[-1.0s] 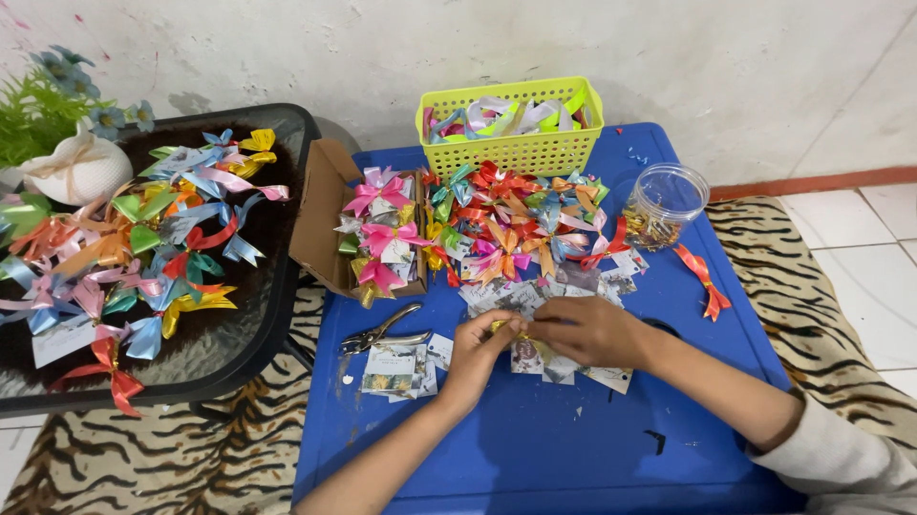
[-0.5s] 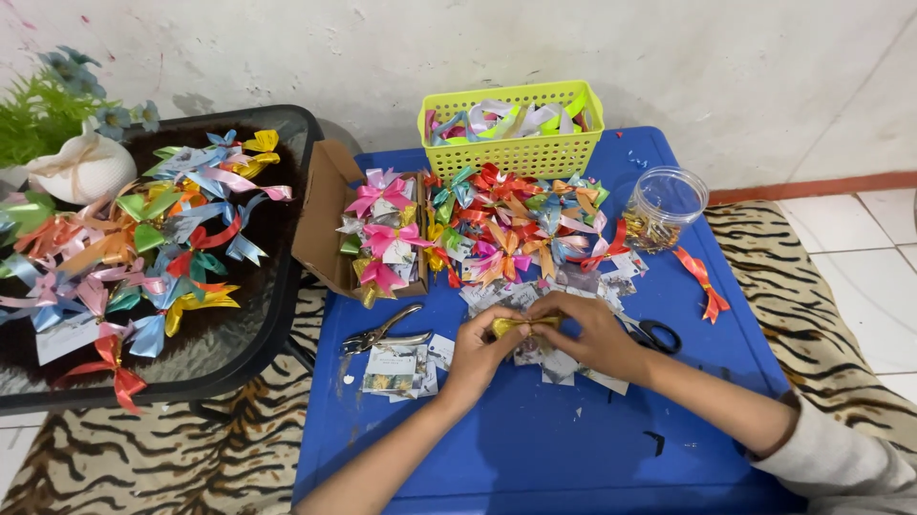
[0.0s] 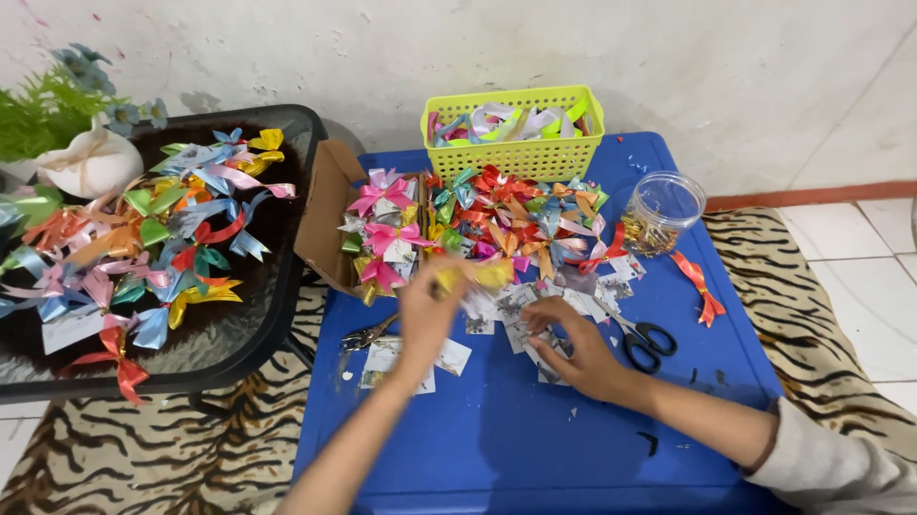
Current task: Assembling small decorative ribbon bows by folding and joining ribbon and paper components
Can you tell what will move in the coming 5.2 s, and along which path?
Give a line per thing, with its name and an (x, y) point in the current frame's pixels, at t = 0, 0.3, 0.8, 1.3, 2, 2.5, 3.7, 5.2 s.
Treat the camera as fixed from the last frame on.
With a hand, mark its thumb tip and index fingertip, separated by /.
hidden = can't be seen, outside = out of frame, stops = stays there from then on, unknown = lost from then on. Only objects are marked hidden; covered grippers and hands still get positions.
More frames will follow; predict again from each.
gold ribbon bow with paper tag: (471, 278) (395, 204) (395, 216) (385, 214) stops
sheer gold ribbon strip: hidden hidden hidden hidden hidden hidden (540, 317) (518, 300)
left hand: (472, 280)/(471, 273) (400, 204)/(392, 189) (376, 218)/(365, 199) (519, 326)/(537, 304) (518, 331)/(527, 304) (522, 333)/(533, 317) (534, 349)/(533, 338) (521, 321)/(523, 309)
right hand: (529, 337)/(525, 305) (528, 340)/(515, 314) (528, 340)/(516, 324) (533, 335)/(524, 327) (531, 303)/(516, 296) (513, 147)/(507, 120) (578, 333)/(556, 306) (588, 305)/(567, 294)

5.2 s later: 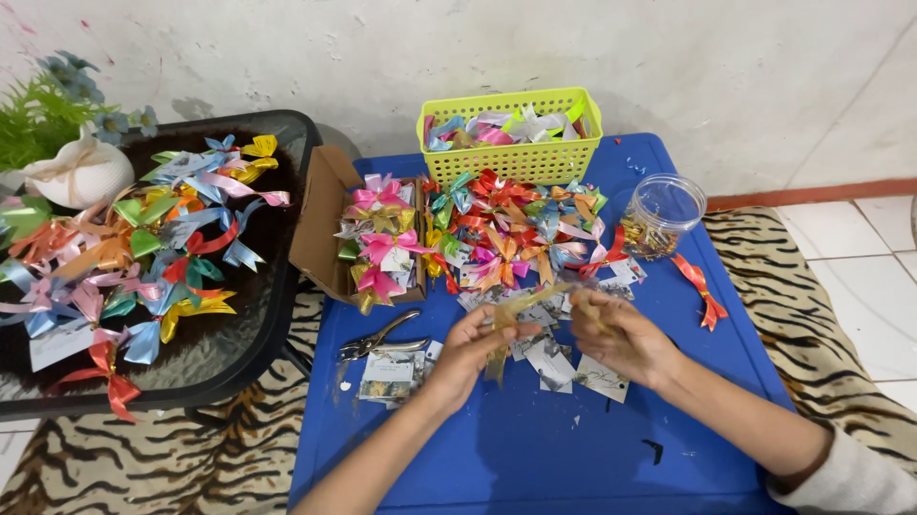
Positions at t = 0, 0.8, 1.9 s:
sheer gold ribbon strip: (516, 308) (532, 344) (541, 341)
left hand: (519, 330)/(521, 317) (524, 334)/(518, 342) (536, 347)/(530, 343)
right hand: (587, 311)/(565, 300) (543, 346)/(546, 344) (544, 352)/(541, 343)

